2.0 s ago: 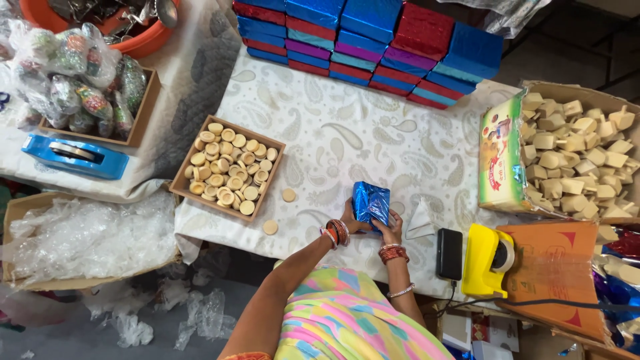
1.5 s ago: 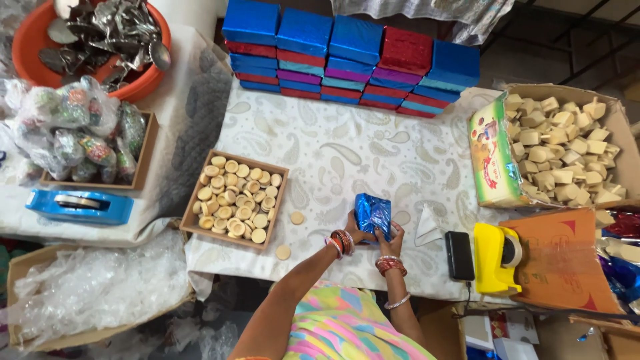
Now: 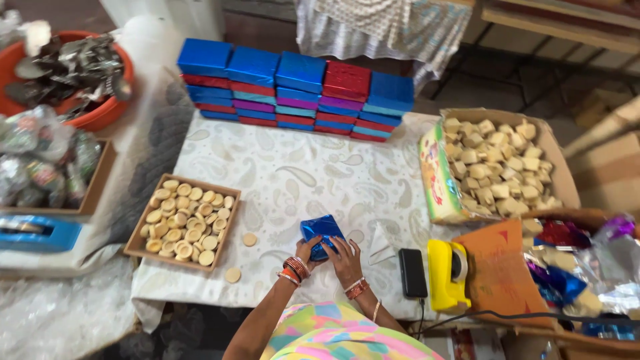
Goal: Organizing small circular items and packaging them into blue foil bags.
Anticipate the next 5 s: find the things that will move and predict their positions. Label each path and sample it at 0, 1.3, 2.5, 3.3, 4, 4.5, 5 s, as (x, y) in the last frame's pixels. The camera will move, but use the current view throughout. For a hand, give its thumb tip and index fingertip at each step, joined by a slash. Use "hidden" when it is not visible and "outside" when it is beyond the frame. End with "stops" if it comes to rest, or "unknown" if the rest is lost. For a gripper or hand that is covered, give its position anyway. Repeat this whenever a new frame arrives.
blue foil-wrapped box: (322, 235) (391, 148) (216, 37) (207, 38) (209, 37) (199, 29) (199, 29)
left hand: (319, 235)/(315, 234) (284, 218)/(270, 205) (298, 224)/(283, 214) (296, 225)/(283, 215) (298, 229)/(284, 218) (286, 221)/(272, 209) (296, 229)/(283, 211)
right hand: (333, 255)/(324, 243) (404, 163)/(405, 161) (236, 30)/(245, 27) (221, 29)/(234, 22) (220, 42)/(236, 22) (278, 193)/(273, 174) (315, 260)/(309, 238)

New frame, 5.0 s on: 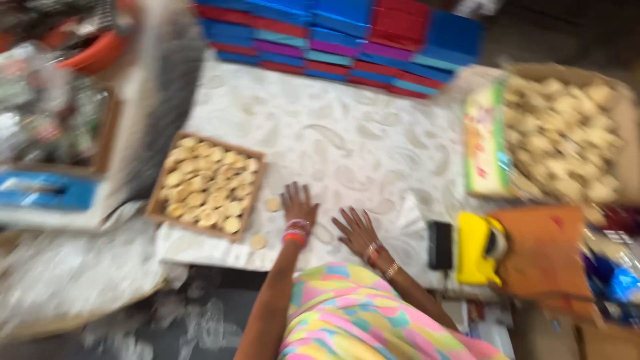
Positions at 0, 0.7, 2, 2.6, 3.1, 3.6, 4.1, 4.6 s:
white wiping cloth: (411, 215) (411, 215) (411, 215) (411, 215) (414, 195) (405, 198) (342, 190) (319, 198)
wooden spinning top: hidden hidden hidden (343, 190) (332, 172) stops
wooden spinning top: hidden hidden hidden (361, 183) (380, 191) stops
round wooden disc: (258, 241) hidden hidden hidden (291, 184) (284, 188) stops
left hand: (318, 204)/(304, 185) (288, 218)/(264, 207) (280, 229)/(285, 196) (293, 200)/(295, 193) (300, 212)/(298, 189) (303, 218)/(302, 203) (332, 202)/(334, 193) (307, 197)/(316, 191)
right hand: (338, 238)/(333, 217) (560, 143)/(573, 125) (517, 137)/(530, 105) (358, 201)/(349, 187) (404, 204)/(418, 200) (398, 203)/(406, 209) (342, 204)/(345, 197) (353, 189)/(356, 177)

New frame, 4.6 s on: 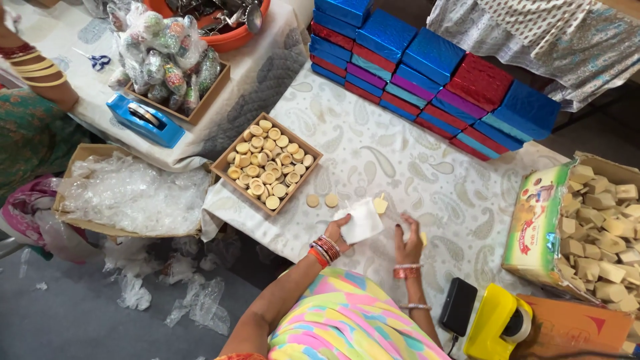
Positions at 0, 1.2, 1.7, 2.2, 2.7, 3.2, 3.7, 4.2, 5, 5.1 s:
white wiping cloth: (360, 221) (385, 216) (390, 220) (389, 227) (365, 205) (387, 221) (391, 225) (389, 225) (394, 224) (397, 230)
wooden spinning top: (422, 238) (408, 208) (415, 212) (423, 216) (402, 221) (406, 229) (405, 233) (405, 222) (414, 224) (418, 223)
left hand: (350, 215)/(359, 214) (389, 217)/(396, 211) (394, 223)/(402, 220) (388, 224)/(400, 228) (373, 206)/(377, 207) (394, 223)/(402, 221) (391, 227)/(401, 236) (394, 228)/(404, 233) (396, 229)/(404, 245) (399, 233)/(404, 252)
right hand: (398, 224)/(405, 215) (404, 205)/(413, 195) (412, 208)/(424, 198) (417, 213)/(435, 206) (403, 234)/(412, 209) (394, 236)/(421, 220) (403, 234)/(409, 229) (401, 227)/(420, 214) (401, 229)/(425, 215) (408, 228)/(431, 214)

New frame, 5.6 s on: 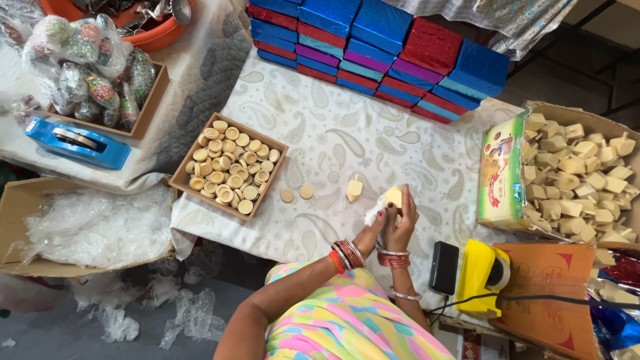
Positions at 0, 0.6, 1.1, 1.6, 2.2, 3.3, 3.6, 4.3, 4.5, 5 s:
white wiping cloth: (376, 209) (373, 201) (371, 201) (370, 209) (369, 196) (368, 201) (361, 202) (371, 205) (358, 198) (362, 204)
wooden spinning top: (394, 197) (391, 203) (385, 207) (391, 207) (386, 201) (389, 198) (381, 204) (393, 201) (372, 216) (384, 211)
left hand: (379, 212)/(390, 211) (376, 205)/(385, 208) (374, 205)/(385, 213) (369, 207)/(382, 210) (370, 201)/(384, 203) (370, 206)/(380, 205) (366, 206)/(376, 209) (371, 207)/(385, 207) (360, 201)/(377, 207) (364, 207)/(374, 209)
right hand: (391, 204)/(405, 187) (387, 208)/(400, 193) (380, 213)/(394, 197) (394, 209)/(399, 199) (386, 209)/(398, 192) (391, 203)/(401, 189) (385, 210)/(393, 195) (394, 207)/(405, 193) (372, 224)/(381, 206) (376, 217)/(374, 207)

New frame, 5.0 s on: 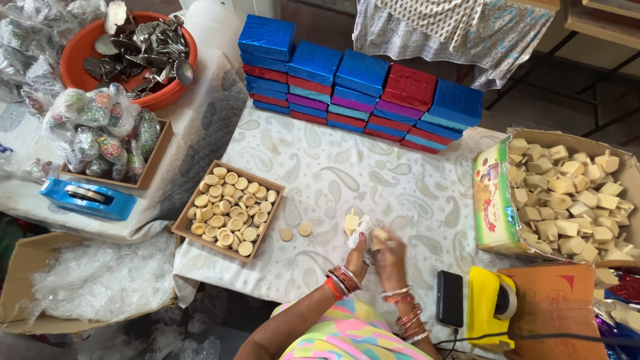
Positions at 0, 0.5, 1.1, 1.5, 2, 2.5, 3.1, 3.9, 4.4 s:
wooden spinning top: (379, 237) (380, 235) (372, 240) (382, 231) (374, 232) (396, 229) (381, 234) (383, 241) (379, 245)
left hand: (361, 234)/(371, 236) (367, 236)/(377, 238) (367, 226)/(380, 230) (369, 230)/(379, 230) (362, 230)/(373, 229) (366, 234)/(373, 235) (369, 237)/(380, 239) stops
right hand: (372, 243)/(369, 233) (377, 242)/(385, 225) (374, 249)/(381, 230) (382, 237)/(392, 222) (376, 237)/(383, 221) (393, 232)/(404, 219) (379, 240)/(389, 222) (378, 247)/(392, 230) (382, 256)/(388, 239)

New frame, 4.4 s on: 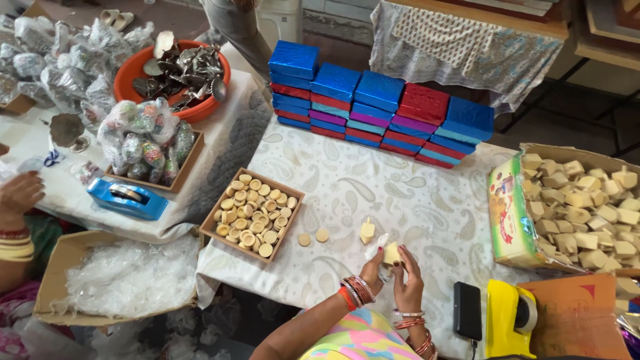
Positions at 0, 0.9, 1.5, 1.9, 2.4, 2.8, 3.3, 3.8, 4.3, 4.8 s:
wooden spinning top: (392, 253) (397, 254) (405, 247) (391, 254) (392, 253) (397, 250) (394, 247) (408, 244) stops
right hand: (395, 263)/(401, 247) (404, 260)/(408, 247) (410, 252)/(415, 240) (397, 261)/(403, 247) (395, 259)/(402, 246) (390, 261)/(406, 243) (400, 254)/(403, 239) (404, 249)/(414, 236) stops

